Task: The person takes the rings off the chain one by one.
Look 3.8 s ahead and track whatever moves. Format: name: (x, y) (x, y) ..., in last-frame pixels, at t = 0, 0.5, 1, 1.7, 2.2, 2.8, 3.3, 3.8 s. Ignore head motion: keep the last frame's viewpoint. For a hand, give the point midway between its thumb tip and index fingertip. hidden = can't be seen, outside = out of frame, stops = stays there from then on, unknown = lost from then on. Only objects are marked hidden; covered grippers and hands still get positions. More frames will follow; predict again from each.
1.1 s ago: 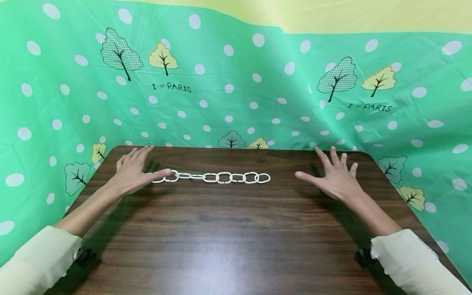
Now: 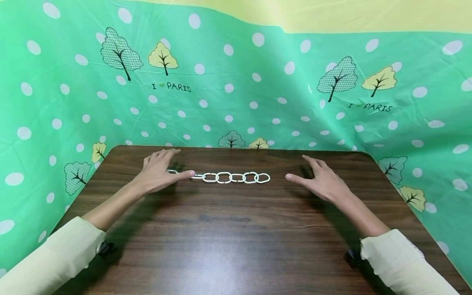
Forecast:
left hand: (192, 160) (204, 161) (216, 164) (233, 173) (243, 177) (254, 181) (260, 185) (262, 185)
right hand: (305, 165) (299, 168) (293, 171) (288, 175) (283, 177) (276, 177) stops

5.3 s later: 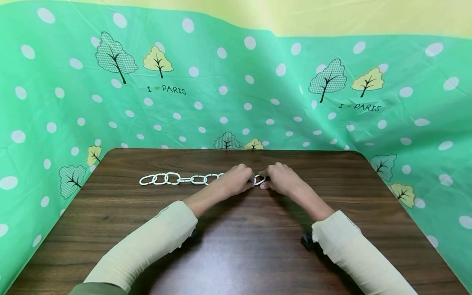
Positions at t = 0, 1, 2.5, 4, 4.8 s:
left hand: (258, 187) (255, 186) (254, 180) (252, 173) (252, 172)
right hand: (267, 183) (262, 179) (263, 171) (264, 175) (263, 176)

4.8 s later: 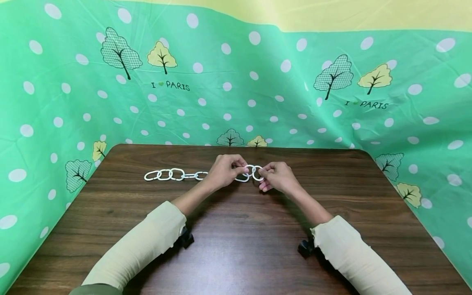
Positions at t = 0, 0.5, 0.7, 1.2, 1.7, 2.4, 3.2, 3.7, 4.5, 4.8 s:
white plastic ring: (258, 173) (259, 173) (260, 173) (266, 173) (272, 178) (281, 178) (289, 179) (295, 178) (305, 178) (309, 178)
right hand: (266, 173) (267, 173) (269, 173) (274, 172) (280, 176) (291, 178) (301, 180) (308, 180) (318, 180) (323, 180)

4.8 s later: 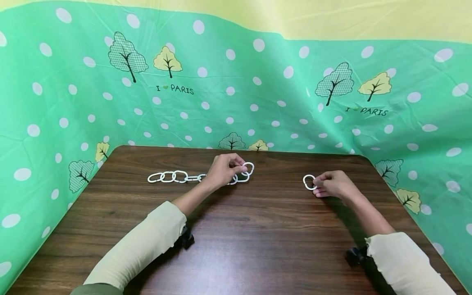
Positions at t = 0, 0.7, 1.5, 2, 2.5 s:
white plastic ring: (310, 182) (318, 181) (325, 183) stops
right hand: (324, 184) (334, 183) (340, 185) stops

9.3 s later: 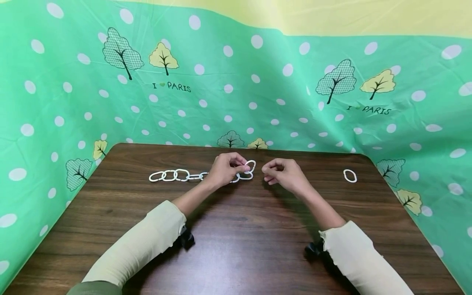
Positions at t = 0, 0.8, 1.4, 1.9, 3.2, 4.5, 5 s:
white plastic ring: (250, 166) (252, 169) (253, 171) (253, 171) (254, 174) (263, 167) (269, 168)
left hand: (256, 167) (259, 169) (256, 168) (250, 173) (253, 174) (247, 175) (246, 173)
right hand: (270, 170) (260, 167) (264, 168) (265, 169) (266, 171) (277, 164) (282, 165)

